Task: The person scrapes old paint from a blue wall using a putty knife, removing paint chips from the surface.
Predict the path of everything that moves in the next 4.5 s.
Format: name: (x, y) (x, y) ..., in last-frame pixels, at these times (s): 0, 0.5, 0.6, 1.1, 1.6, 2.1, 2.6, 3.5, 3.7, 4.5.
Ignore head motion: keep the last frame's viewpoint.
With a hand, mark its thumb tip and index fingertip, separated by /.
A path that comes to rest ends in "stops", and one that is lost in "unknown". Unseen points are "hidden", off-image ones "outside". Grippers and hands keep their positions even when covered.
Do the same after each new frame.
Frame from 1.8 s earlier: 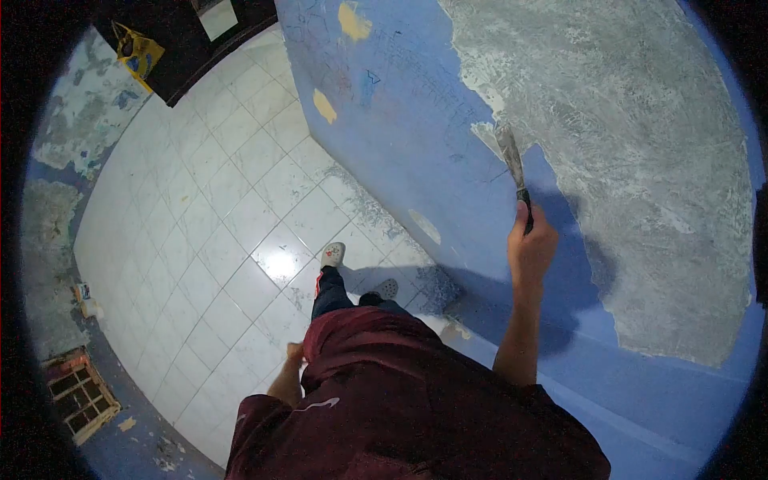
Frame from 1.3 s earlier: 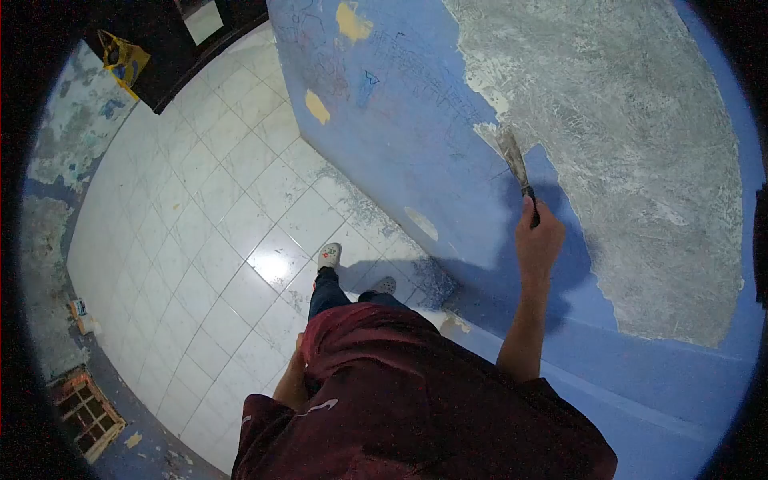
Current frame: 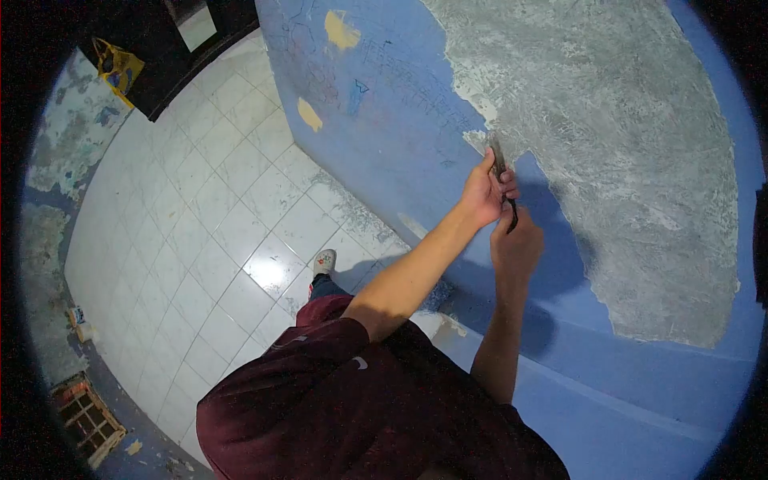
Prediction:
putty knife with black handle: (502, 178) (503, 168) (506, 163) (501, 140) stops
left hand: (488, 148)/(507, 164) (488, 145)/(509, 162) (488, 147)/(516, 160) (487, 145)/(513, 149) (491, 137)/(519, 145) (486, 137)/(513, 147) (488, 144)/(514, 154) (490, 143)/(513, 156) (489, 141)/(512, 154) (493, 147)/(515, 162)
right hand: (510, 206)/(511, 217) (502, 174)/(506, 178) (498, 161)/(503, 165) (494, 149)/(505, 155) (495, 143)/(500, 155) (496, 148)/(500, 159) (487, 136)/(499, 151) (489, 136)/(496, 150) (491, 132)/(501, 148) (494, 137)/(501, 155)

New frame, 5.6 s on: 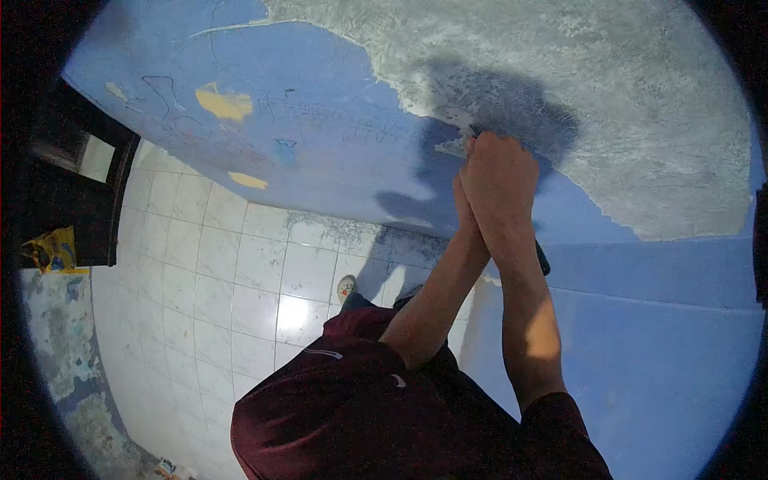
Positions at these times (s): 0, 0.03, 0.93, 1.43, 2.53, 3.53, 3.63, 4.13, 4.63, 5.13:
putty knife with black handle: (475, 133) (475, 134) (478, 138) (473, 137) (501, 204) (501, 189) (502, 188) (498, 200) (449, 283) (453, 253)
left hand: (473, 156)/(504, 164) (473, 156)/(504, 163) (473, 151)/(504, 159) (470, 146)/(501, 155) (454, 256)/(450, 253) (311, 340)/(314, 345) (305, 337)/(308, 340) (326, 319)/(326, 324) (454, 288)/(459, 293) (457, 247)/(465, 241)
right hand: (468, 146)/(482, 162) (467, 145)/(481, 162) (480, 142)/(487, 156) (472, 141)/(482, 158) (506, 224)/(512, 231) (509, 208)/(520, 216) (507, 205)/(522, 213) (506, 215)/(516, 221) (451, 299)/(445, 286) (469, 298)/(469, 287)

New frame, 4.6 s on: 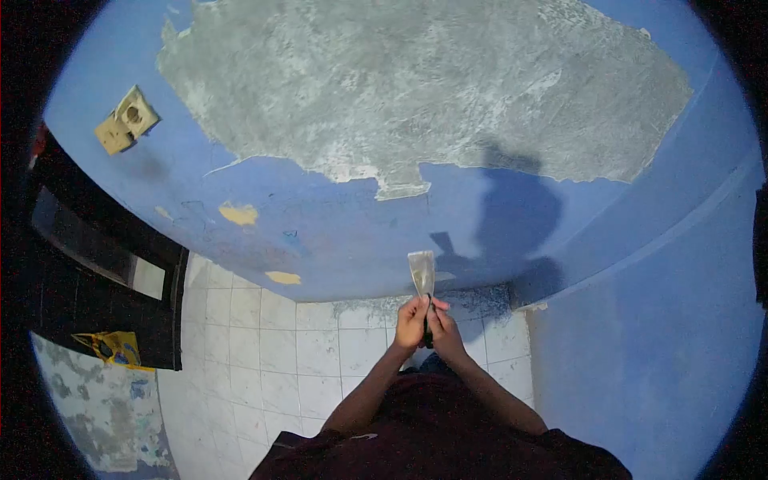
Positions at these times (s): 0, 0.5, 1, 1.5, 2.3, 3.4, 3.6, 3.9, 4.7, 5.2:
putty knife with black handle: (426, 295) (404, 264) (399, 214) (398, 210) (405, 201) (397, 218) (398, 220) (403, 216) stops
left hand: (425, 295)/(438, 301) (403, 258)/(414, 253) (396, 218)/(400, 196) (397, 214)/(400, 195) (406, 209)/(404, 211) (394, 230)/(400, 212) (394, 226)/(399, 207) (399, 223)/(404, 202) (404, 222)/(408, 204) (400, 217)/(401, 198)
right hand: (433, 309)/(429, 301) (456, 306)/(458, 299) (420, 222)/(424, 203) (425, 203)/(420, 201) (421, 183)/(402, 192) (419, 193)/(404, 197) (422, 188)/(404, 196) (424, 183)/(406, 195) stops

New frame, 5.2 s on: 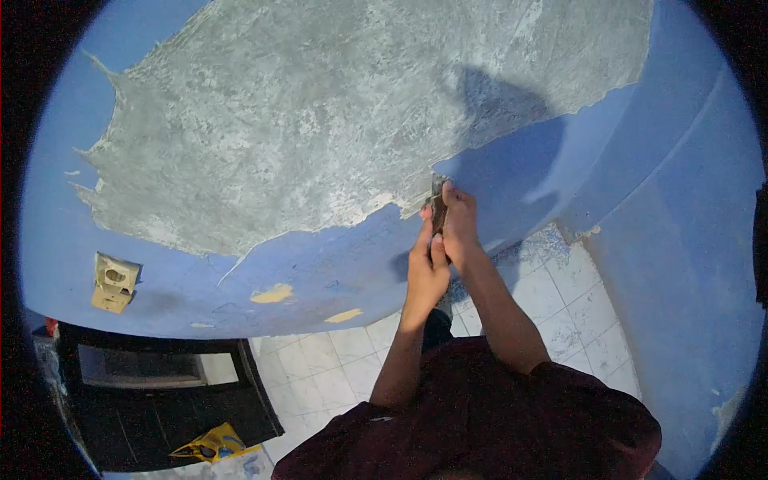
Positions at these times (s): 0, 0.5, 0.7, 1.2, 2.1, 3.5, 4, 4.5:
putty knife with black handle: (438, 222) (424, 236) (423, 236) (426, 234) (413, 229) stops
left hand: (437, 232)/(428, 209) (422, 250)/(422, 224) (420, 250)/(420, 223) (425, 248)/(428, 228) (406, 245)/(411, 223) (413, 240)/(416, 225) (415, 236)/(417, 225) (414, 243)/(416, 226)
right hand: (446, 178)/(431, 200) (439, 184)/(424, 198) (440, 178)/(421, 192) (440, 175)/(428, 195) (441, 177)/(417, 193) stops

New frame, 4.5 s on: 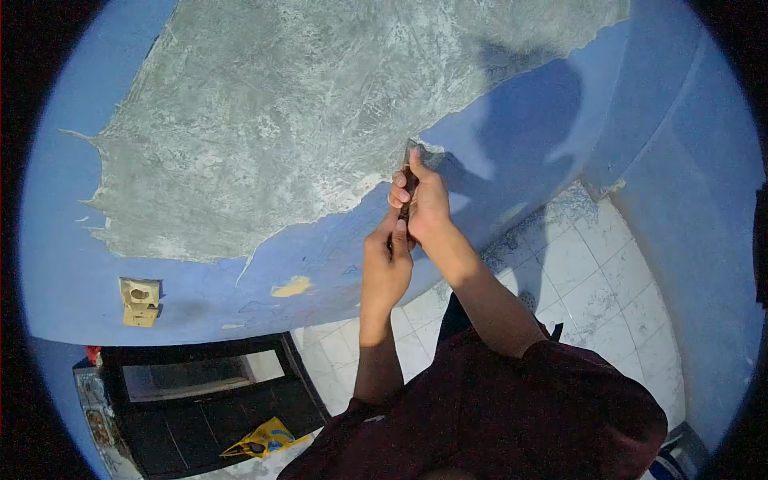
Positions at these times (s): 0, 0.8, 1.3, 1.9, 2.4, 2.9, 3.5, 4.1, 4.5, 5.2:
putty knife with black handle: (404, 208) (405, 198) (409, 197) (405, 190) (396, 184) (398, 208) (406, 206) stops
left hand: (403, 220)/(406, 202) (400, 217)/(404, 201) (404, 222)/(402, 197) (391, 210)/(393, 196) (383, 206)/(386, 190) (394, 223)/(397, 203) (404, 221)/(404, 200) (404, 219)/(402, 198) (406, 219)/(404, 201) (403, 213)/(394, 197)
right hand: (419, 146)/(404, 167) (421, 139)/(405, 160) (421, 139)/(409, 161) (420, 138)/(408, 156) (423, 140)/(402, 157) (506, 310)/(514, 301) (545, 349)/(544, 345) (579, 344)/(575, 341) outside outside

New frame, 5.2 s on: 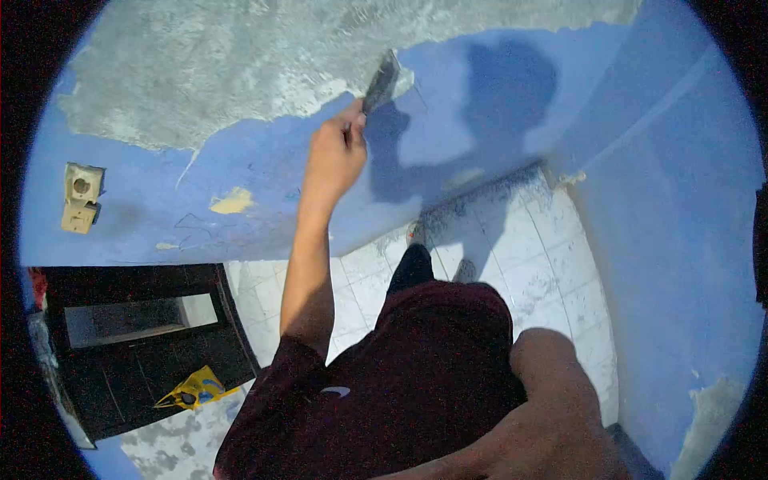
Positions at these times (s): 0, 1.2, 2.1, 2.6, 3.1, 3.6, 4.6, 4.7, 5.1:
putty knife with black handle: (366, 107) (356, 106) (361, 96) (365, 104) (366, 104) (377, 100) (374, 89) (373, 81) (374, 88)
left hand: (363, 115)/(357, 103) (351, 124)/(356, 102) (356, 110)/(353, 91) (360, 118)/(354, 98) (361, 121)/(362, 105) (369, 121)/(367, 102) (361, 125)/(362, 94) (357, 118)/(360, 88) (362, 119)/(366, 89)
right hand: outside outside outside outside (393, 142)/(394, 119) (381, 102)/(391, 66) (375, 93)/(392, 63) stops

